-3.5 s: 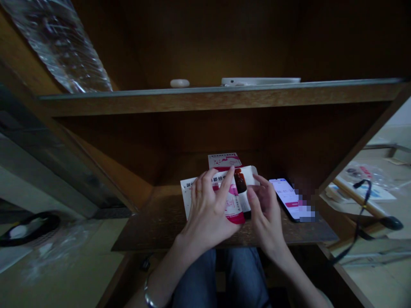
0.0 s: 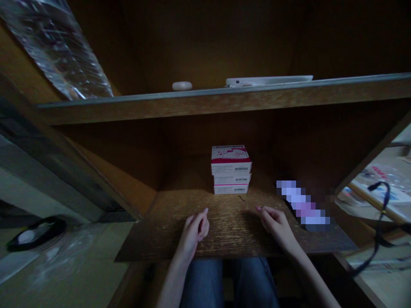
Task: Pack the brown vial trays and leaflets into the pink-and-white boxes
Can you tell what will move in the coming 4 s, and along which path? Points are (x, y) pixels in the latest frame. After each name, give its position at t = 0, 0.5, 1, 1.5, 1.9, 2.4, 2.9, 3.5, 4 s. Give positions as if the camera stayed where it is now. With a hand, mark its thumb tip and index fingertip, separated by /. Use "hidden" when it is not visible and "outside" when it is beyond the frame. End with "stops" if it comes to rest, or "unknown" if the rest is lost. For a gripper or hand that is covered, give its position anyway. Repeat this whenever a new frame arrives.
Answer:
pink-and-white box: (231, 158) (231, 158) (231, 158) (231, 158) (230, 156) (238, 151) (234, 161) (235, 170) (226, 169)
left hand: (209, 210)/(203, 232) (214, 211)/(200, 231) (208, 206)/(197, 227) (198, 178)/(204, 181) (216, 152)/(219, 149) (216, 167)/(206, 149) (210, 170)/(202, 153) (205, 167)/(206, 155) (196, 161)/(199, 151)
right hand: (257, 207)/(266, 222) (258, 207)/(271, 225) (260, 207)/(274, 227) (274, 173)/(272, 179) (243, 151)/(237, 148) (266, 157)/(266, 137) (264, 168)/(262, 152) (265, 170)/(255, 162) unknown

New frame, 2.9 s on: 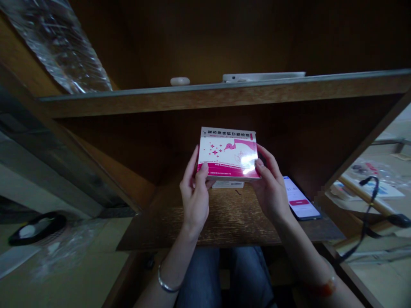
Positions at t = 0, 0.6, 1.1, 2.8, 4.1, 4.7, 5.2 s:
pink-and-white box: (229, 154) (230, 163) (221, 162) (163, 190) stops
brown vial tray: hidden hidden hidden (241, 200) (239, 205) (233, 207) (232, 208)
folded white leaflet: hidden hidden hidden (257, 197) (252, 200) (265, 196) (267, 198)
left hand: (206, 162)/(199, 147) (201, 160)/(203, 149) (193, 154)/(196, 145) (145, 188)/(149, 187) (231, 200)/(229, 191) (225, 201)/(225, 206) (221, 198)/(218, 197)
right hand: (257, 161)/(256, 146) (258, 163)/(250, 156) unknown

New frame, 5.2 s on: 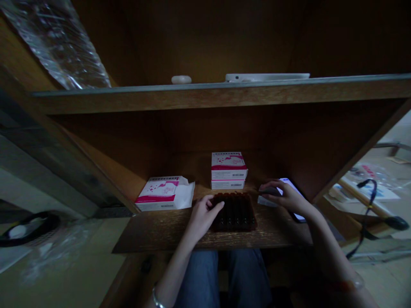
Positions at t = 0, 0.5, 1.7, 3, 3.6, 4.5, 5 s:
pink-and-white box: (229, 164) (228, 164) (239, 184) (246, 202) (241, 198) (234, 174) (219, 162)
brown vial tray: (234, 211) (236, 224) stops
left hand: (221, 200)/(218, 199) (218, 161)/(220, 159) (229, 198)/(209, 168) (225, 204)/(208, 175) (225, 196)/(209, 167) (225, 168)/(214, 143) (203, 144)/(191, 121)
right hand: (261, 195)/(262, 189) (240, 158)/(235, 161) (270, 188)/(265, 176) (275, 199)/(263, 185) (272, 206)/(265, 184) (263, 183)/(252, 178) (261, 184)/(255, 182)

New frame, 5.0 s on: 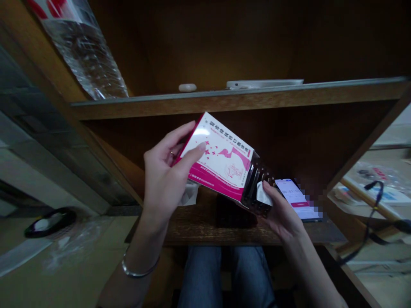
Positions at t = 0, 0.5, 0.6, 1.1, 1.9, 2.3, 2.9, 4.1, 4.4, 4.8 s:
pink-and-white box: (217, 158) (170, 181) (167, 183) (167, 181) (160, 183) stops
pink-and-white box: hidden (228, 173) (228, 173) (228, 173) (228, 173) (228, 173) (228, 173) (230, 173) (229, 167) (234, 148)
brown vial tray: (258, 184) (265, 188) (263, 188) (256, 190) (235, 200) (236, 202) stops
folded white leaflet: (264, 193) (281, 192) (280, 192) (269, 193) (245, 200) (260, 199) (266, 197) hidden hidden hidden
right hand: (260, 182)/(255, 180) (275, 182)/(271, 180) (273, 183)/(270, 180) (262, 184)/(263, 183) (244, 189)/(248, 181) (254, 190)/(256, 192) (261, 192)/(262, 194) unknown

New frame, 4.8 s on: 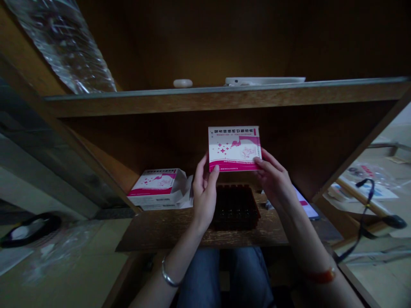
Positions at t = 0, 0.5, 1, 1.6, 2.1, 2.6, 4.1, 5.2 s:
pink-and-white box: (234, 149) (236, 167) (222, 164) (221, 156) (204, 153) (148, 172) (150, 176) (150, 176)
brown vial tray: hidden hidden hidden (251, 173) (251, 179) (257, 180) (236, 193) (230, 193)
folded white leaflet: hidden hidden hidden hidden (261, 178) (270, 180) (248, 191) (268, 187)
left hand: (217, 168)/(211, 154) (213, 179)/(206, 164) (199, 170)/(192, 155) (205, 153)/(196, 135) (174, 153)/(170, 139) (123, 177)/(108, 175) (217, 186)/(216, 173) (215, 192)/(211, 176)
right hand: (255, 159)/(255, 147) (260, 164)/(254, 158) (258, 170)/(261, 157) (250, 167)/(242, 160) (258, 169)/(254, 170) (268, 171)/(265, 171) (246, 180)/(251, 171) (266, 186)/(265, 187)

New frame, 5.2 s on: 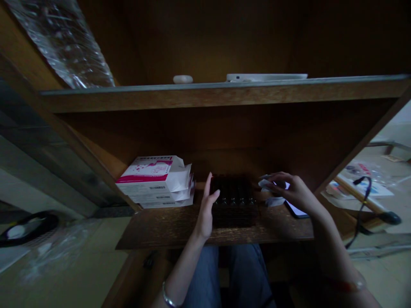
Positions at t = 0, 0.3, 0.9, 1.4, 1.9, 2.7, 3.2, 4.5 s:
folded white leaflet: (268, 184) (267, 193) (265, 187) stops
left hand: (215, 190)/(211, 174) (210, 190)/(210, 174) (208, 190)/(211, 174) (201, 193)/(205, 184) (212, 212)/(211, 225) (210, 210)/(211, 221) stops
right hand: (266, 184)/(265, 185) (270, 192)/(265, 193) (272, 191)/(273, 189) (273, 196)/(270, 204) (257, 207)/(261, 223) (250, 205)/(252, 216) (254, 210)/(256, 217) (253, 209)/(257, 216)

